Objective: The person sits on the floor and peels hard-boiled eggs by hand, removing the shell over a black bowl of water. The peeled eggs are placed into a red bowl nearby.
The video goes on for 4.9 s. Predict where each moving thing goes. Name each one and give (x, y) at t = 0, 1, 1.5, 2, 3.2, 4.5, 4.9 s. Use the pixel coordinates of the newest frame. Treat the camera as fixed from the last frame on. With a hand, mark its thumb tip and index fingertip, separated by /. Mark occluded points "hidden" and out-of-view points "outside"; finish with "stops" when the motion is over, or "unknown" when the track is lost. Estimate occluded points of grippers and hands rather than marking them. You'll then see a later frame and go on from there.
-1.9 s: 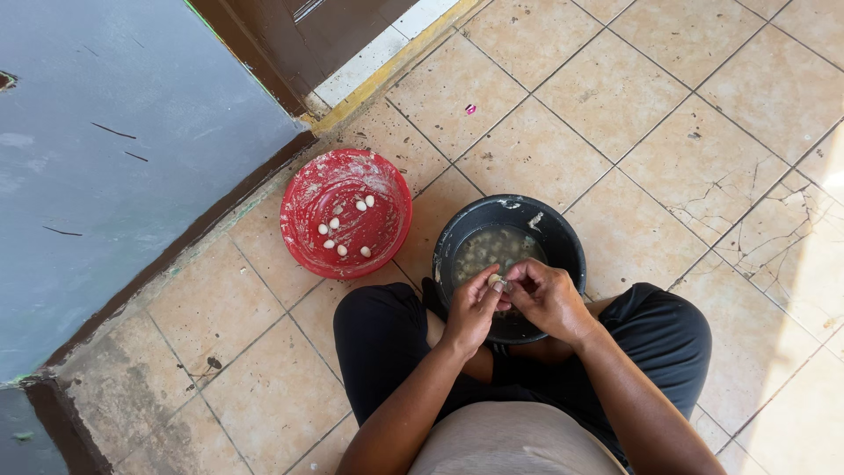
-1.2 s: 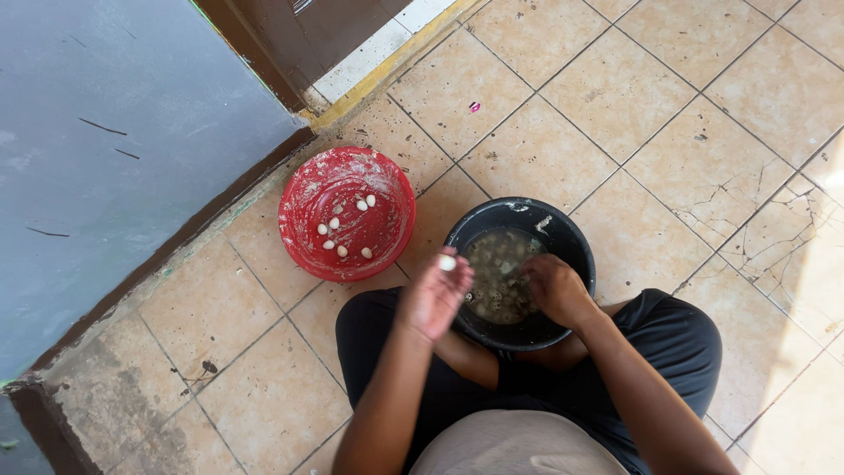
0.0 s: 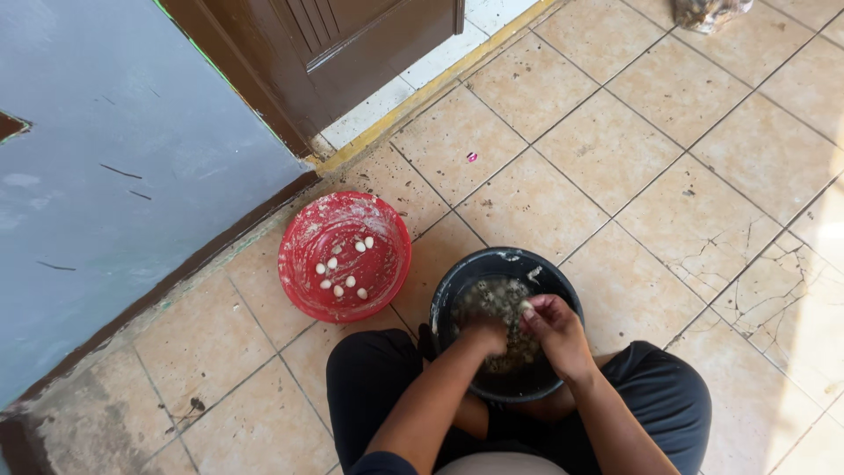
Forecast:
small quail egg: (527, 310) (512, 314) (513, 319) (507, 319) (511, 324) (513, 332) (505, 322)
left hand: (496, 330)/(496, 318) (513, 323)/(514, 304) (511, 327)/(514, 308) (502, 325)/(506, 307) (510, 334)/(511, 316) (503, 330)/(513, 323) (495, 325)/(496, 315)
right hand: (526, 307)/(526, 303) (525, 323)/(525, 314) (526, 326)/(527, 317) (542, 307)/(535, 311) (522, 325)/(520, 319) (523, 329)/(521, 322) (526, 323)/(526, 316)

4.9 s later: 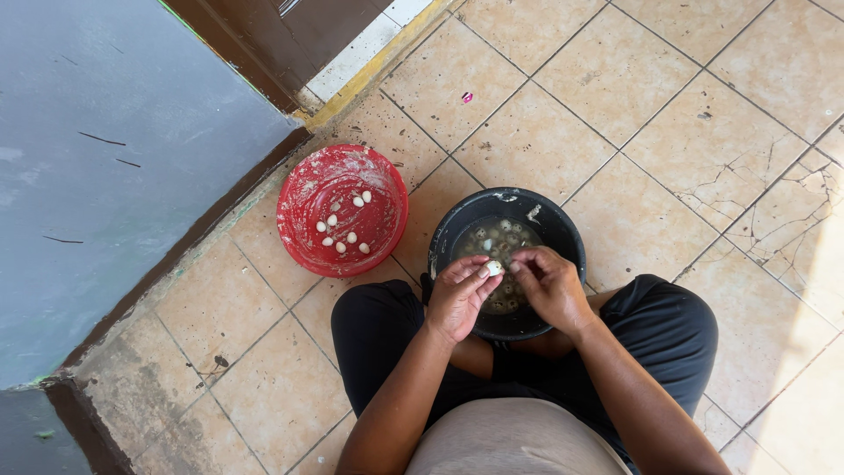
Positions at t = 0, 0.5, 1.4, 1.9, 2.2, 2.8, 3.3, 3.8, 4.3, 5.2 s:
left hand: (485, 271)/(486, 261) (498, 278)/(492, 263) (488, 270)/(494, 257) (486, 269)/(487, 258) (492, 275)/(494, 257) (503, 283)/(498, 266) (502, 279)/(505, 260) (506, 285)/(504, 261) (507, 286)/(509, 263) (489, 273)/(484, 258)
right hand: (515, 267)/(515, 260) (508, 273)/(505, 259) (521, 267)/(518, 258) (500, 276)/(500, 264) (511, 269)/(505, 262) (508, 275)/(508, 265) (517, 278)/(514, 270) (507, 279)/(503, 269) (516, 267)/(515, 259) (504, 277)/(499, 265)

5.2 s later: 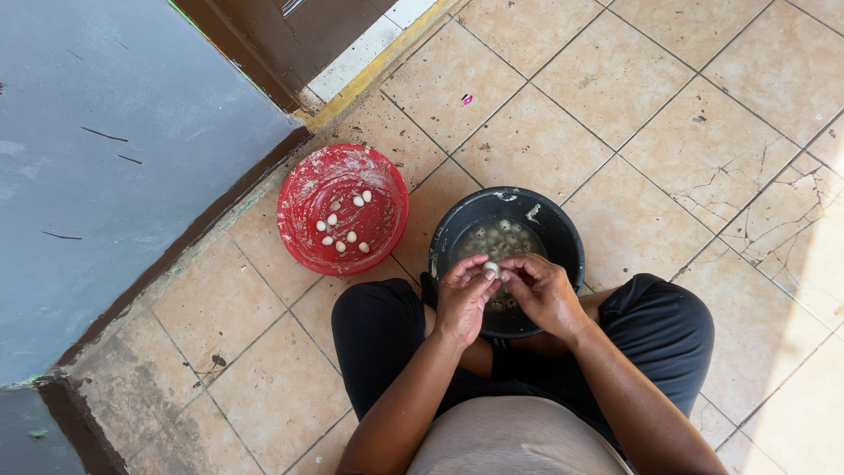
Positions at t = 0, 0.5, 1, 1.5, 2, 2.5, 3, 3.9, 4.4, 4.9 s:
left hand: (490, 273)/(485, 259) (498, 277)/(495, 267) (501, 280)/(499, 270) (502, 280)/(504, 263) (505, 285)/(500, 261) (503, 288)/(502, 263) (506, 292)/(507, 267) (485, 269)/(486, 264) (491, 272)/(493, 264) (482, 266)/(488, 258)
right hand: (505, 277)/(500, 265) (505, 278)/(503, 268) (514, 277)/(515, 271) (514, 281)/(513, 270) (503, 283)/(500, 270) (507, 285)/(504, 269) (513, 278)/(514, 271) (505, 279)/(505, 271) (504, 273)/(504, 264) (533, 250)/(527, 247)

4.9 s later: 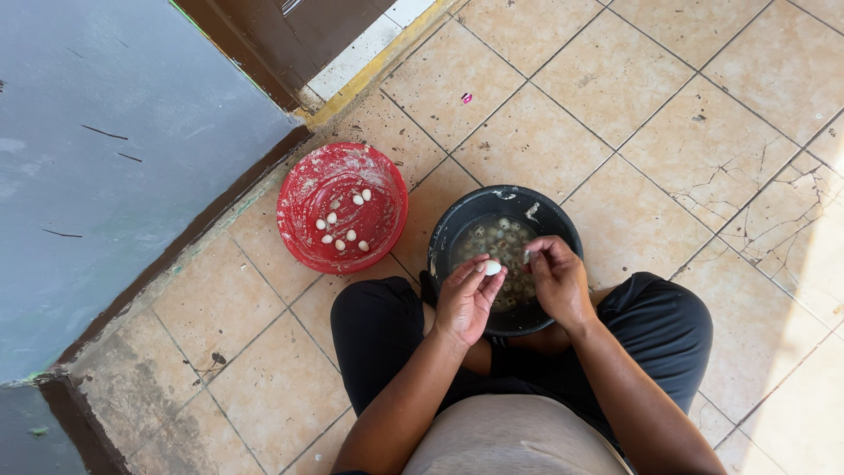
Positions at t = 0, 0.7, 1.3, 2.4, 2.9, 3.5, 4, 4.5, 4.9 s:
small quail egg: (491, 268) (492, 273) (495, 279) (337, 190) stops
left hand: (481, 265)/(487, 257) (498, 281)/(495, 262) (493, 279)/(502, 267) (454, 254)/(459, 248) (480, 290)/(484, 287) (511, 268)/(510, 250) (516, 281)/(515, 262) (517, 285)/(517, 268) (510, 281)/(517, 269)
right hand: (532, 249)/(526, 246) (502, 275)/(498, 266) (511, 277)/(509, 272) (508, 289)/(498, 270) (508, 322)/(507, 320) (527, 270)/(522, 260) (524, 276)/(529, 265) (525, 279)/(529, 268) (525, 281)/(528, 272)

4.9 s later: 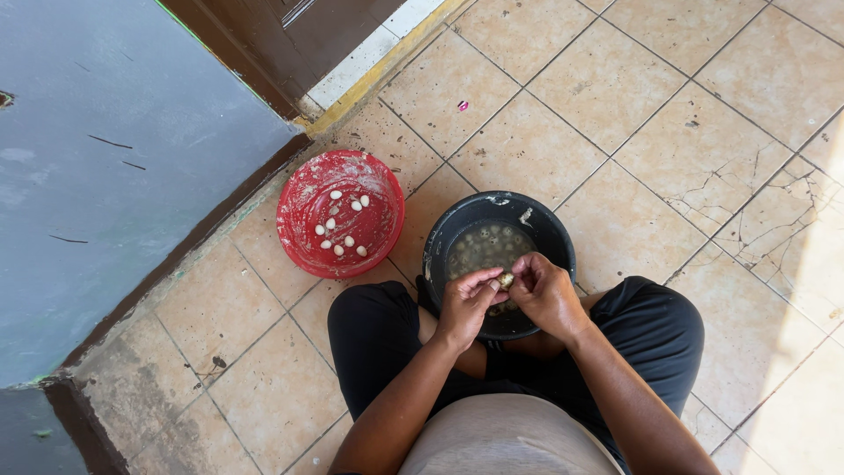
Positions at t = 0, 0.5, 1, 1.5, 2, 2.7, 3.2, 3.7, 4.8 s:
left hand: (498, 282)/(505, 270) (489, 280)/(499, 274) (487, 281)/(495, 268) (497, 288)/(497, 277) (498, 290)/(503, 279) (488, 286)/(498, 278) (485, 282)/(486, 274) (498, 291)/(493, 278) (494, 288)/(500, 277)
right hand: (512, 281)/(515, 273) (511, 284)/(510, 279) (526, 270)/(527, 267) (504, 285)/(502, 276) (511, 283)/(509, 278) (514, 280)/(513, 276) (497, 286)/(495, 276) (503, 280)/(502, 270) (505, 280)/(502, 270)

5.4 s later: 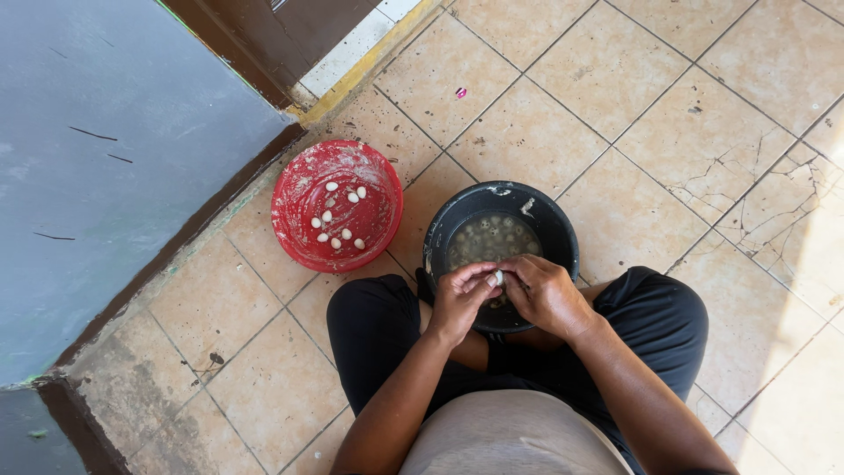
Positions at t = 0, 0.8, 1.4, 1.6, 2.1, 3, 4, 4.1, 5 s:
left hand: (495, 278)/(499, 266) (486, 274)/(491, 261) (503, 287)/(503, 273) (487, 279)/(493, 264) (487, 277)/(498, 265) (489, 278)/(500, 267) (498, 286)/(496, 264) (500, 287)/(499, 264) (507, 291)/(508, 270)

